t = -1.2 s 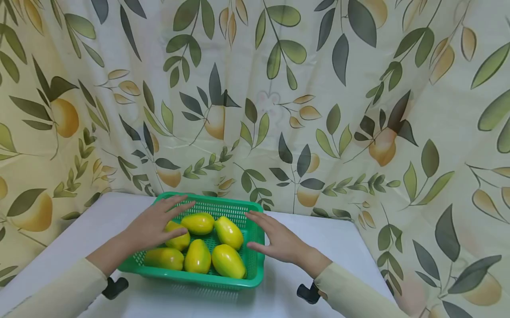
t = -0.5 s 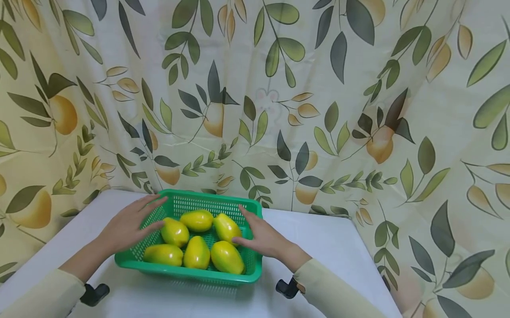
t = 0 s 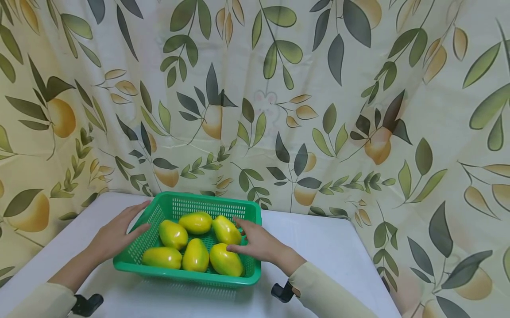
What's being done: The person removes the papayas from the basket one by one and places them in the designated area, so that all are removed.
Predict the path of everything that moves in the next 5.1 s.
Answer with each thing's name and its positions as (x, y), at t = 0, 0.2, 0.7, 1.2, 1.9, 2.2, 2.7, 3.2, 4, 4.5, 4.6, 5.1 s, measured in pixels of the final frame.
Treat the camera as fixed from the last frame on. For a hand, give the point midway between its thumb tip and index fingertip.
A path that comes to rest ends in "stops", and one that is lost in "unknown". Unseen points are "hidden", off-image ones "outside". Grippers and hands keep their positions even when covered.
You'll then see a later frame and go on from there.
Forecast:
left hand: (159, 213) (155, 213) (149, 219) (147, 223) (146, 226) (146, 227) (145, 228) stops
right hand: (239, 231) (237, 234) (233, 239) (231, 244) (230, 251) (231, 253) (232, 254) (232, 253) (232, 251) (236, 249) (236, 249) (237, 243)

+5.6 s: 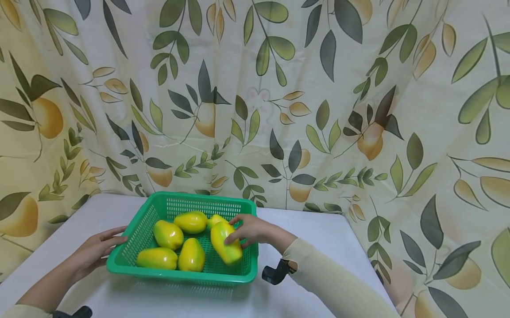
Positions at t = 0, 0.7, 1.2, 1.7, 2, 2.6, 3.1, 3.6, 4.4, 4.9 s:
yellow-green papaya: (226, 243) (234, 234) (245, 228) (251, 224) (255, 222) (262, 220) (267, 221) (269, 226) (275, 231) (276, 236)
right hand: (236, 233) (247, 224) (259, 218) (265, 215) (269, 212) (275, 212) (278, 214) (281, 218) (287, 225) (288, 228)

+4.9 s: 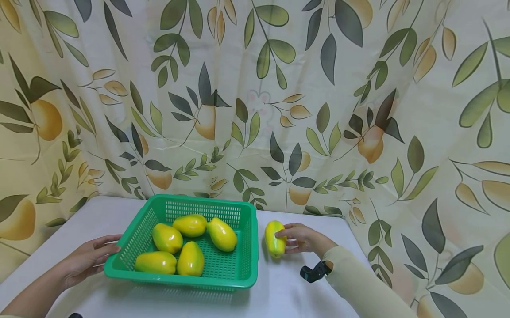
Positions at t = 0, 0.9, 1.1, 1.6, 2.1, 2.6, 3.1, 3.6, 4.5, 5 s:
right hand: (288, 231) (290, 235) (290, 236) (289, 237) (290, 237) (289, 238) (292, 233) (286, 212) (246, 208) (235, 214)

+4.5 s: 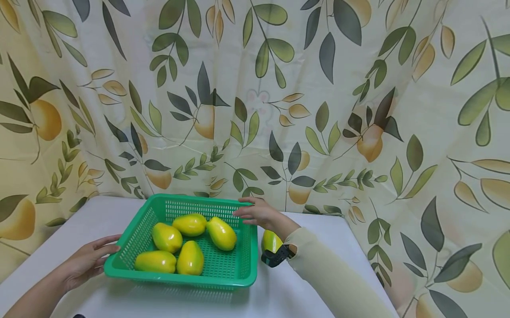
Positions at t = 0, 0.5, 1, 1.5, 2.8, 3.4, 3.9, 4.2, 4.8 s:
right hand: (246, 207) (235, 214) (232, 217) (231, 220) (229, 228) stops

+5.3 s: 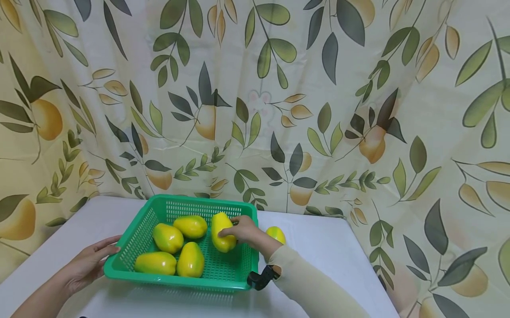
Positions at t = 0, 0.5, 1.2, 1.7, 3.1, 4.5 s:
yellow-green papaya: (223, 232) (226, 231) (229, 230) (232, 229) (245, 229) (264, 229)
right hand: (233, 228) (237, 226) (241, 224) (244, 223) (257, 224) (276, 225)

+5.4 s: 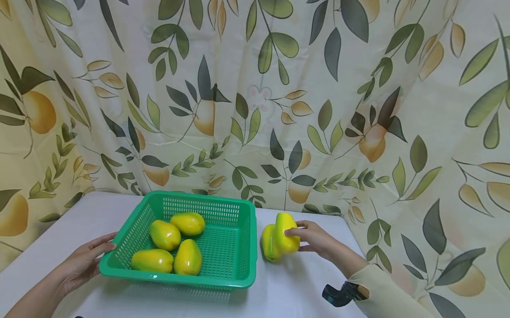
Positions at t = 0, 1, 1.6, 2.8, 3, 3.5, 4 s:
yellow-green papaya: (286, 233) (298, 241) (297, 245) stops
right hand: (297, 229) (309, 237) (310, 241) (308, 244) (308, 244) (310, 243) (310, 228)

